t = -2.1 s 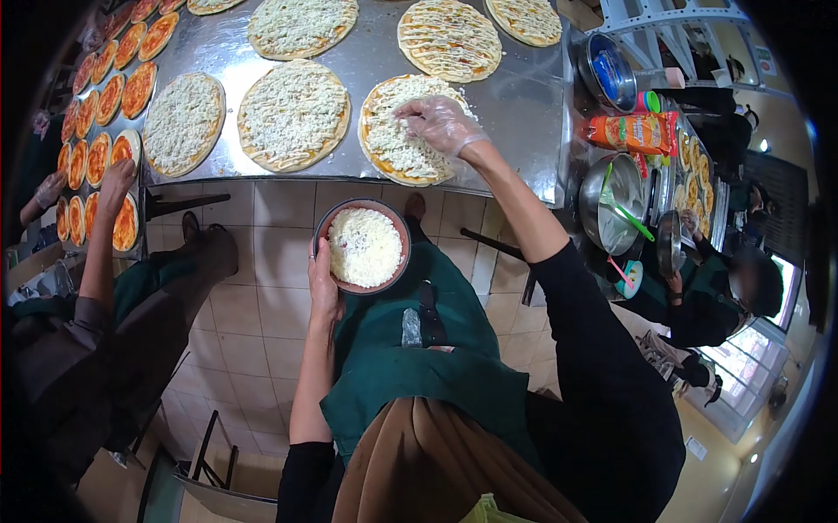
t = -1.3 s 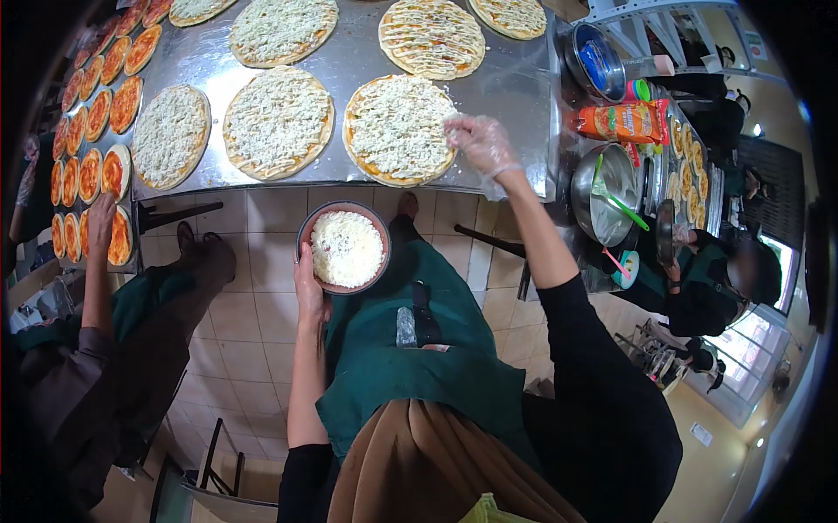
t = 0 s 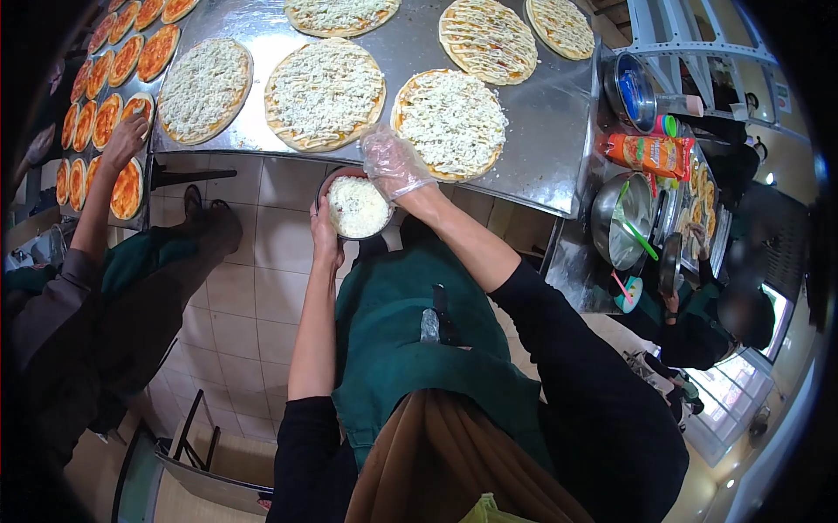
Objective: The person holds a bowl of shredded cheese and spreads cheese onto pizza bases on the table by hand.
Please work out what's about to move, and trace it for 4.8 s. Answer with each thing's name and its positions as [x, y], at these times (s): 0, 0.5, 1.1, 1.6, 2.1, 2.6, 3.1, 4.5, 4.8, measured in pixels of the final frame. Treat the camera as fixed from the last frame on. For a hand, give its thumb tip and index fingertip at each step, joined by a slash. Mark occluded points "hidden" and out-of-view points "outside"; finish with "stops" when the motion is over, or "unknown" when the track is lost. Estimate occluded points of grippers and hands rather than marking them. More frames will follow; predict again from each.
round bowl of shredded cheese: [356, 204] [367, 225] [395, 228] [366, 243] [359, 248] [381, 233] [401, 201] [453, 162] [490, 115]
left hand: [323, 197]/[330, 192] [328, 218]/[339, 210] [360, 210]/[371, 204] [327, 230]/[345, 222] [319, 238]/[340, 229] [339, 217]/[358, 207] [358, 190]/[376, 182] [411, 142]/[414, 130] [461, 93]/[453, 86]
right hand: [368, 164]/[368, 155] [357, 257]/[352, 243] [417, 218]/[413, 214] [506, 103]/[502, 101] [513, 137]/[506, 135] [502, 147]/[490, 140] [527, 103]/[512, 96] [528, 144]/[519, 139] [487, 138]/[490, 97]

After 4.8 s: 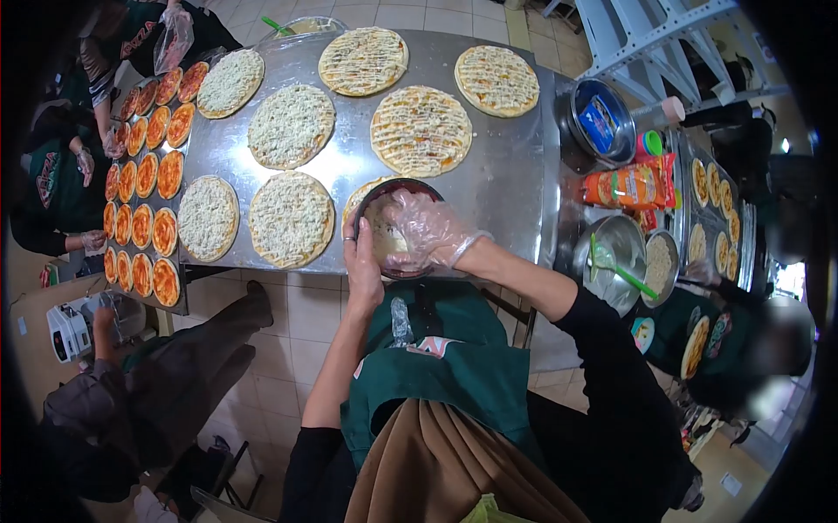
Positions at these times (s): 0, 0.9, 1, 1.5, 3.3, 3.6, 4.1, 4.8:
round bowl of shredded cheese: [398, 228] [423, 175] [418, 177] [377, 209] hidden [368, 229] [371, 223] [375, 215]
left hand: [361, 221]/[366, 208] [382, 170]/[394, 162] [376, 173]/[393, 165] [334, 210]/[353, 201] unknown
right hand: [393, 252]/[394, 211] [418, 172]/[410, 163] [414, 130]/[409, 127] [433, 106]/[426, 102] [395, 139]/[389, 136] [403, 137]/[399, 135] [422, 122]/[420, 123] [442, 97]/[440, 98]

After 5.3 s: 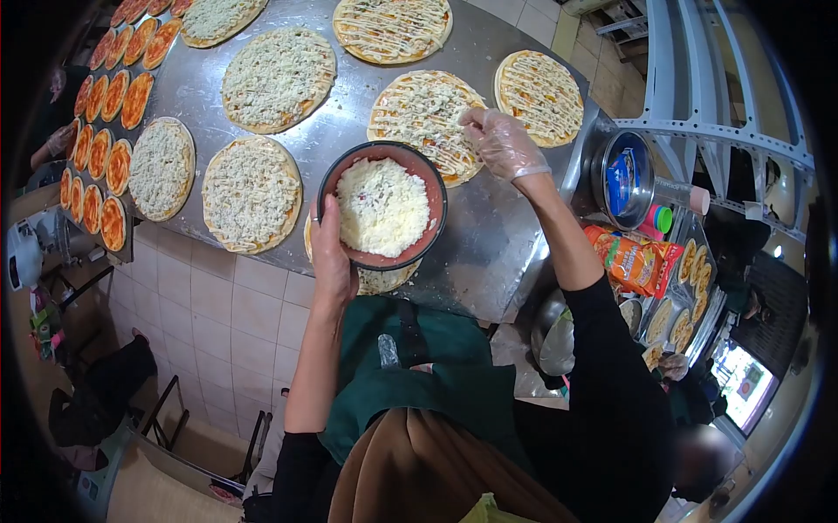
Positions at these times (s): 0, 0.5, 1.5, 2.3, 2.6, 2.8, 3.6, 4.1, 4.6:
round bowl of shredded cheese: [382, 205] [416, 192] [370, 216] [349, 245] [349, 247] [347, 246] [356, 243] [368, 233] [407, 210]
left hand: [327, 196]/[344, 180] [366, 180]/[367, 163] [315, 212]/[335, 195] [290, 248]/[313, 226] [291, 249]/[313, 227] [290, 249]/[312, 227] [300, 243]/[321, 222] [315, 229]/[331, 211] [358, 203]/[357, 183]
right hand: [471, 129]/[464, 125] [404, 225]/[409, 195] [477, 94]/[470, 91] [446, 112]/[442, 107] [473, 98]/[468, 93] [490, 116]/[486, 112] [486, 105]/[478, 101] [473, 146]/[467, 138] [395, 230]/[393, 202]

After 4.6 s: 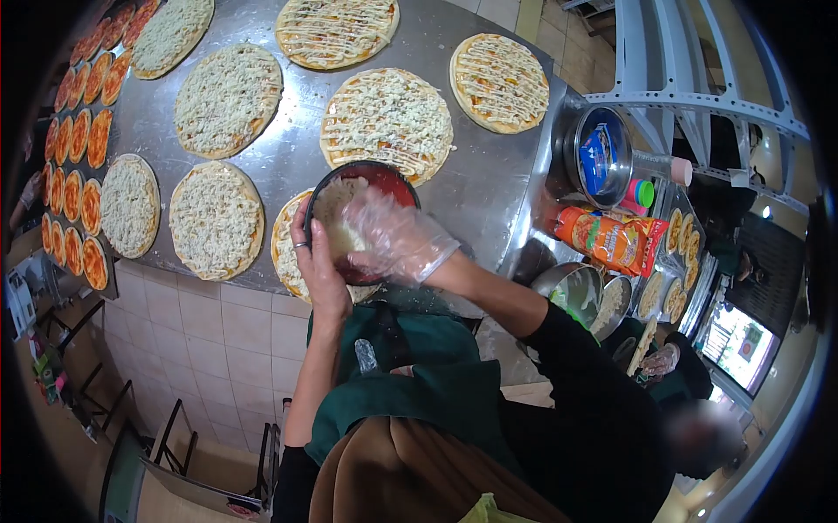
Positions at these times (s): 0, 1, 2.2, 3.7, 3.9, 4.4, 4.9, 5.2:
round bowl of shredded cheese: [363, 222] [308, 251] [312, 260] [317, 257] [321, 255] [320, 258] [315, 265] [327, 254]
left hand: [310, 223]/[310, 201] [254, 263]/[269, 238] [255, 272]/[275, 245] [261, 268]/[281, 243] [263, 263]/[282, 240] [264, 267]/[284, 242] [259, 276]/[279, 251] [270, 265]/[279, 238]
right hand: [352, 245]/[349, 215] [412, 135]/[406, 132] [428, 163]/[420, 158] [468, 135]/[462, 128] [456, 161]/[451, 149] [440, 181]/[439, 172] [431, 163]/[435, 163] [382, 173]/[379, 167]

